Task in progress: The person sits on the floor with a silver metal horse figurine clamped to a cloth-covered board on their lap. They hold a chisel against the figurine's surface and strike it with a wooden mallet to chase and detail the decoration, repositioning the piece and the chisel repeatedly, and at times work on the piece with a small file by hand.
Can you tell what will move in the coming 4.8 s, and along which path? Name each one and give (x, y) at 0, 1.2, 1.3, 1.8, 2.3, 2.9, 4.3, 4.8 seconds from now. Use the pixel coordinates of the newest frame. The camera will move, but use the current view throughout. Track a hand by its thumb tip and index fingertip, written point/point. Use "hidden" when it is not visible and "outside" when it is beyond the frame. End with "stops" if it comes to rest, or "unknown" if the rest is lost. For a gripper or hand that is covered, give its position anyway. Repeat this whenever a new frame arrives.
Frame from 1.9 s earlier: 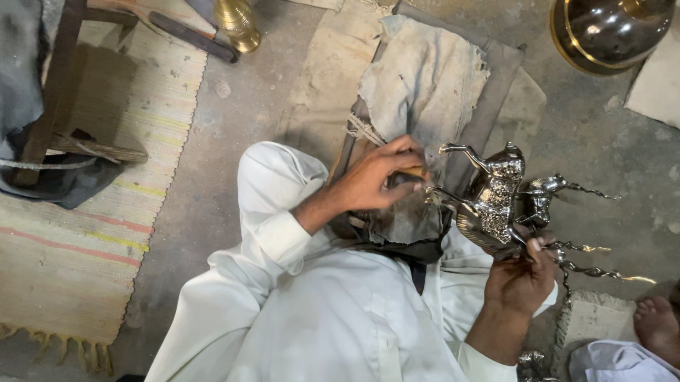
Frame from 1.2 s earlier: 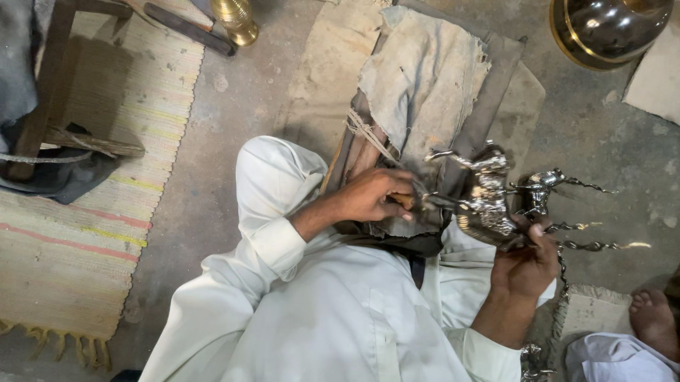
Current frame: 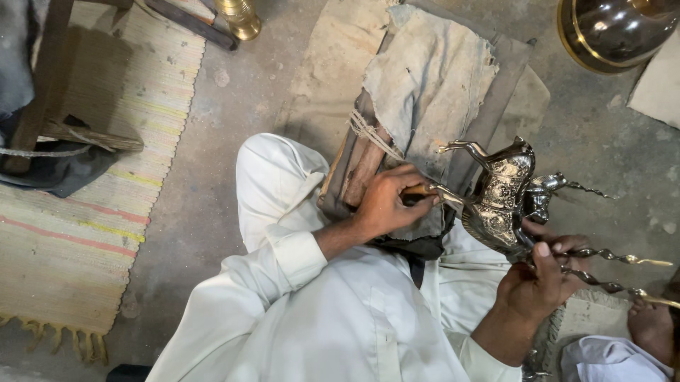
engraved silver horned animal figurine: (504, 197) (439, 153) (436, 156) (424, 160) stops
small wooden-handled chisel: (416, 190) (378, 250) (378, 247) (377, 246) (377, 236) (381, 306) (401, 117) (423, 121)
beige rope strap: (376, 138) (356, 180) (354, 180) (351, 179) (349, 179) (353, 219) (432, 131) (448, 133)
left hand: (435, 201)/(433, 185) (370, 251)/(379, 239) (370, 251)/(381, 237) (380, 255)/(384, 231) (378, 248)/(380, 224) (388, 300)/(386, 287) (420, 139)/(412, 117) (433, 132)/(433, 115)
right hand: (543, 249)/(560, 251) (418, 202)/(445, 208) (411, 204)/(441, 209) (383, 217)/(415, 211) (406, 239)/(409, 223) (425, 280)/(428, 264) (488, 144)/(466, 137) (481, 121)/(462, 138)

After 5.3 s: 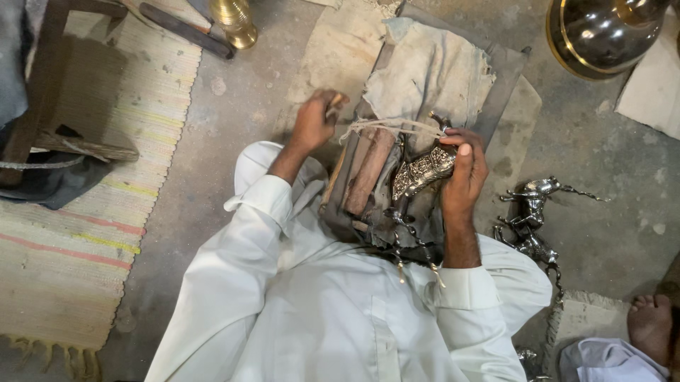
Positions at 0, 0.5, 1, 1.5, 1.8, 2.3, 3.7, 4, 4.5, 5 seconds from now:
small wooden-handled chisel: (335, 102) hidden hidden hidden hidden hidden hidden hidden hidden (323, 110)
beige rope strap: (393, 124) (397, 126) (397, 125) (398, 123) (395, 123) (395, 123) (397, 123) (396, 124) (398, 123) (407, 126)
left hand: (347, 113)/(363, 93) (371, 123)/(364, 114) (359, 85)/(351, 85) (358, 120)/(353, 113) (358, 121)/(360, 125) (358, 118)/(353, 115) (365, 143)/(357, 126) (351, 146)/(354, 130) (352, 135)/(351, 120) (337, 117)/(336, 100)
right hand: (467, 139)/(443, 136) (475, 125)/(443, 123) (473, 126)/(443, 123) (475, 126)/(444, 124) (475, 130)/(444, 125) (476, 128)/(443, 125) (481, 139)/(442, 128) (491, 168)/(483, 159) (439, 200)/(440, 198) (445, 186)/(435, 176)

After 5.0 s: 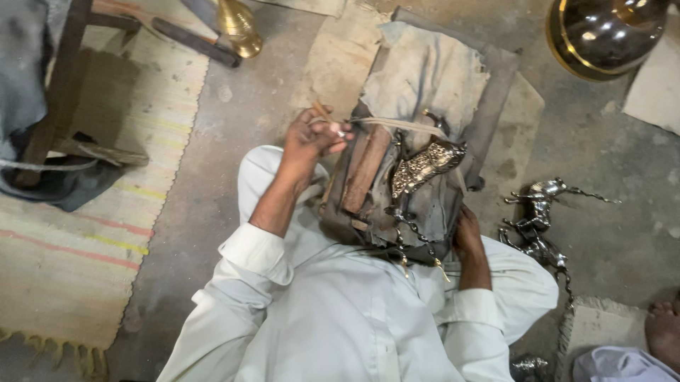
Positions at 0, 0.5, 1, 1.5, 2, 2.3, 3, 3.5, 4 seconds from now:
small wooden-handled chisel: (324, 114) (364, 124) (440, 131) (439, 133) (436, 139) (438, 139) (443, 137) (448, 136) (453, 134)
dark wooden mallet stick: hidden (513, 234) (527, 201) (561, 167) (573, 134) (576, 132) (578, 131) (588, 134) (616, 122)
left hand: (338, 120)/(337, 104) (372, 137)/(373, 122) (445, 149)/(439, 122) (447, 149)/(438, 125) (448, 149)/(434, 140) (450, 149)/(438, 132) (449, 148)/(441, 127) (450, 149)/(446, 127) (447, 150)/(449, 125)
right hand: (448, 188)/(438, 180) (501, 236)/(489, 231) (500, 216)/(502, 208) (553, 169)/(568, 161) (612, 157)/(606, 135) (611, 156)/(602, 126) (612, 150)/(612, 128) (608, 150)/(608, 130) (609, 152)/(616, 135)

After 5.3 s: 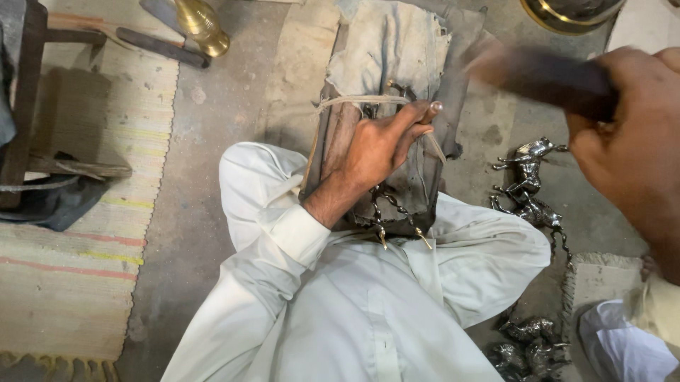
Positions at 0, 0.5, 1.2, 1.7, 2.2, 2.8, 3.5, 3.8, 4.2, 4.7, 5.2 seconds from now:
small wooden-handled chisel: (432, 111) (434, 113) (421, 121) (426, 124) (420, 128) (408, 137) (410, 136) (408, 128) (395, 127) (397, 132) (400, 130)
dark wooden mallet stick: (590, 90) (579, 102) (549, 114) (586, 104) (552, 121) (538, 127) (546, 127) (558, 120) (587, 101) (521, 111) (531, 106)
left hand: (421, 129)/(424, 103) (420, 133)/(428, 105) (411, 135)/(417, 111) (407, 136)/(420, 114) (405, 138)/(420, 117) (396, 142)/(410, 117) (399, 141)/(418, 119) (398, 140)/(406, 122) (400, 138)/(396, 121) (398, 142)/(399, 127) (400, 142)/(406, 125)
right hand: (588, 122)/(588, 98) (580, 115)/(593, 98) (580, 128)/(580, 108) (576, 136)/(579, 109) (572, 133)/(579, 113) (572, 143)/(569, 120) (571, 141)/(575, 124) (576, 127)/(581, 107) (564, 109)/(586, 80) (559, 123)/(550, 100) (570, 125)/(554, 98)

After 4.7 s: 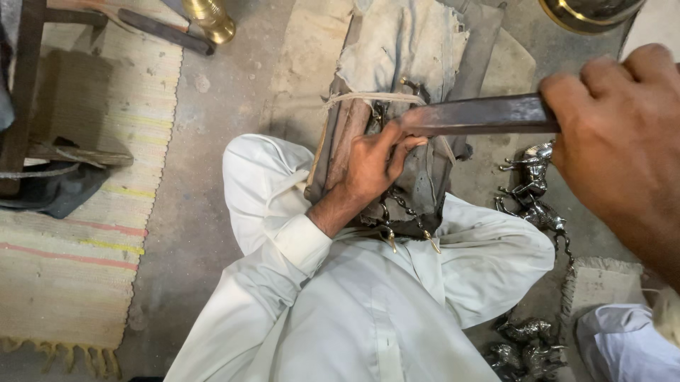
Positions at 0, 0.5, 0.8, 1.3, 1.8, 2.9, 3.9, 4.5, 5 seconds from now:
small wooden-handled chisel: (405, 129) (409, 128) (412, 127) (415, 126) (409, 126) (418, 125) stops
dark wooden mallet stick: (537, 114) (546, 109) (563, 102) (573, 99) (539, 110) (556, 102) (549, 103) (552, 108) (553, 121)
left hand: (406, 139)/(407, 124) (407, 139)/(415, 123) (405, 140)/(415, 122) (408, 139)/(414, 121) (408, 139)/(410, 123) (400, 141)/(409, 117) (405, 143)/(417, 114) (403, 145)/(416, 117) (409, 143)/(410, 118)
right hand: (574, 128)/(568, 104) (585, 130)/(572, 101) (584, 121)/(580, 101) (580, 112)/(577, 96) (569, 126)/(563, 100) (563, 120)/(566, 98) (567, 120)/(574, 97) (572, 121)/(576, 100) (573, 150)/(573, 115)

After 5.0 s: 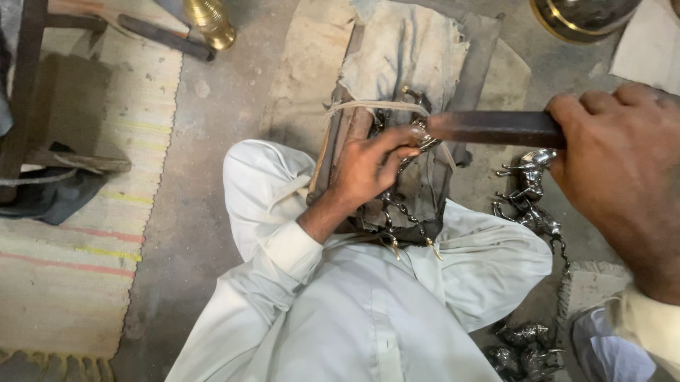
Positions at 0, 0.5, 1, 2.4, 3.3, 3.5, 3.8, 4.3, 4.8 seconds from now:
small wooden-handled chisel: (418, 133) (376, 119) (371, 107) (375, 100) (365, 122) (365, 107) (435, 96) (461, 105) (471, 113)
dark wooden mallet stick: (550, 129) (482, 223) (454, 227) (454, 220) (450, 214) (451, 211) (461, 220) (527, 169) (582, 136)
left hand: (409, 149)/(411, 125) (390, 136)/(384, 117) (385, 119)/(380, 101) (395, 110)/(391, 88) (377, 133)/(377, 117) (378, 127)/(379, 106) (430, 124)/(439, 92) (452, 130)/(460, 94) (456, 132)/(469, 105)
right hand: (570, 157)/(571, 123) (469, 210)/(464, 212) (436, 206)/(436, 215) (443, 199)/(437, 200) (437, 199)/(431, 195) (438, 199)/(431, 197) (452, 206)/(446, 197) (499, 187)/(517, 179) (566, 165)/(582, 140)

